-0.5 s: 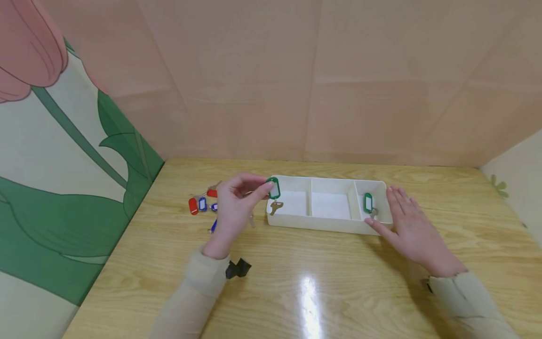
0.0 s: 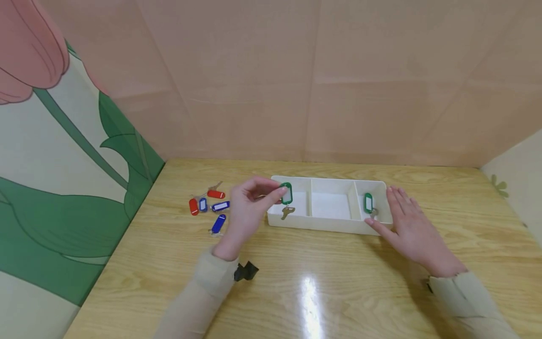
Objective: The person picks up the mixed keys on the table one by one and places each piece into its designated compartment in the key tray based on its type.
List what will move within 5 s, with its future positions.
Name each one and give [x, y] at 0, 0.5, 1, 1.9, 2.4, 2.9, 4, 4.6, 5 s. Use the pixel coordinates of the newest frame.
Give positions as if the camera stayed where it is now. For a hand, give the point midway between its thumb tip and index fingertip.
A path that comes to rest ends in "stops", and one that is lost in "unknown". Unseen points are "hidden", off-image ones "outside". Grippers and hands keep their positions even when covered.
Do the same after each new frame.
key with green tag: [287, 198] [295, 202] [303, 207] [316, 216] [327, 217] [336, 215] [352, 202] [361, 190] [364, 184]
left hand: [292, 188] [301, 192] [309, 199] [323, 208] [336, 209] [345, 206] [361, 191] [370, 180] [372, 174]

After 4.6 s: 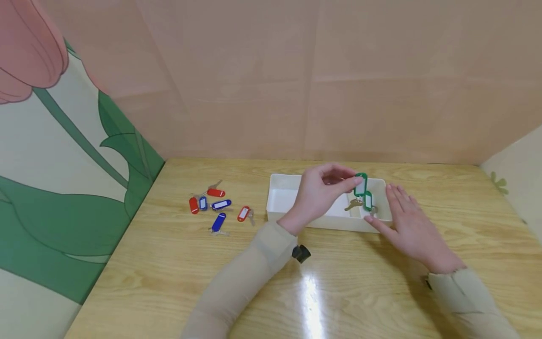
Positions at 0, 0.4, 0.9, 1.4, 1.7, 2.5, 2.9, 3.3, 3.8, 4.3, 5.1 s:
key with green tag: [360, 188] [363, 183] [370, 176] [378, 181] [379, 187] [371, 203] stops
left hand: [369, 178] [371, 172] [378, 166] [387, 171] [388, 177] [383, 171] [381, 172] [379, 171] [376, 170] [367, 170] [347, 169]

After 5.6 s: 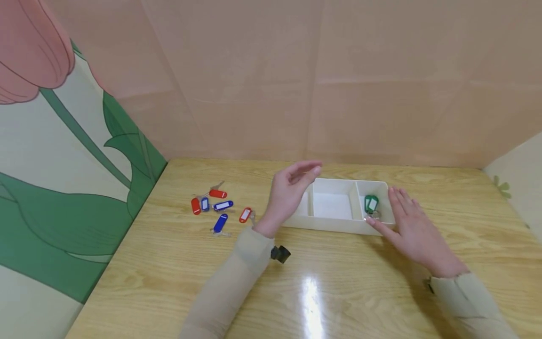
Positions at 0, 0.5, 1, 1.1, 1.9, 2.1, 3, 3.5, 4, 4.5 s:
left hand: [331, 167] [313, 164] [300, 163] [298, 163] [284, 168] [282, 170] [265, 181] [259, 183] [255, 186] [257, 189]

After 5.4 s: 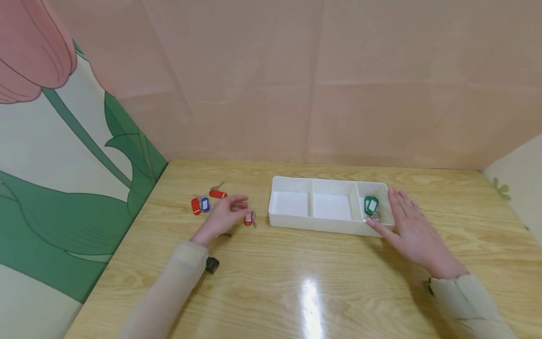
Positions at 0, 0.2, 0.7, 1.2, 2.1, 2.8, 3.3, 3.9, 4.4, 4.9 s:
key with red tag: [249, 218] [251, 218] [251, 220] [251, 219] [252, 216] [252, 209] [253, 208] [254, 206] [254, 200] [254, 195]
left hand: [259, 203] [260, 210] [262, 218] [261, 216] [258, 211] [257, 202] [258, 202] [260, 196] [259, 192] [258, 188]

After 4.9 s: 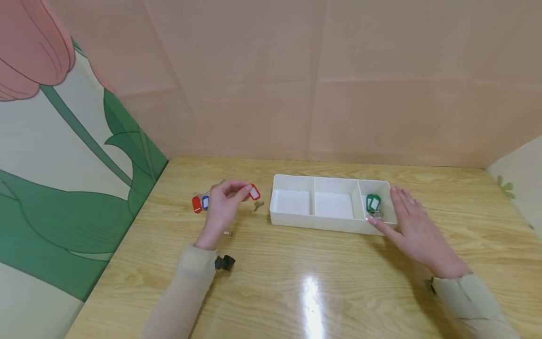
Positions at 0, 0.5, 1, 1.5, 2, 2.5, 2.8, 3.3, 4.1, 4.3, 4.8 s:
key with red tag: [255, 195] [256, 193] [259, 192] [265, 193] [272, 193] [276, 193] [280, 194] [294, 196] [310, 199] [313, 201] [321, 206]
left hand: [260, 186] [259, 183] [263, 183] [269, 185] [276, 185] [280, 186] [285, 186] [300, 187] [315, 192] [319, 194] [328, 200]

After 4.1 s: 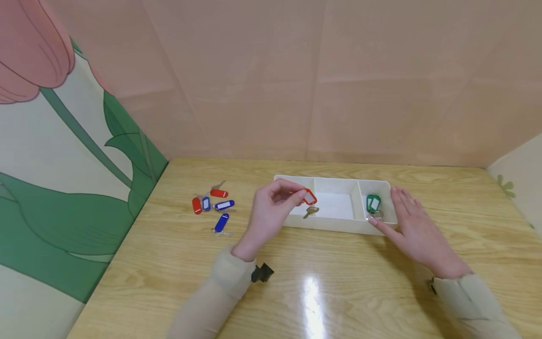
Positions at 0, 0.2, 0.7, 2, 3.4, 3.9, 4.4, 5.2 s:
key with red tag: [310, 200] [313, 202] [322, 207] [347, 210] [337, 184] [332, 195] [339, 193] [335, 199]
left hand: [315, 192] [319, 194] [328, 200] [354, 203] [347, 178] [343, 188] [348, 185] [339, 178]

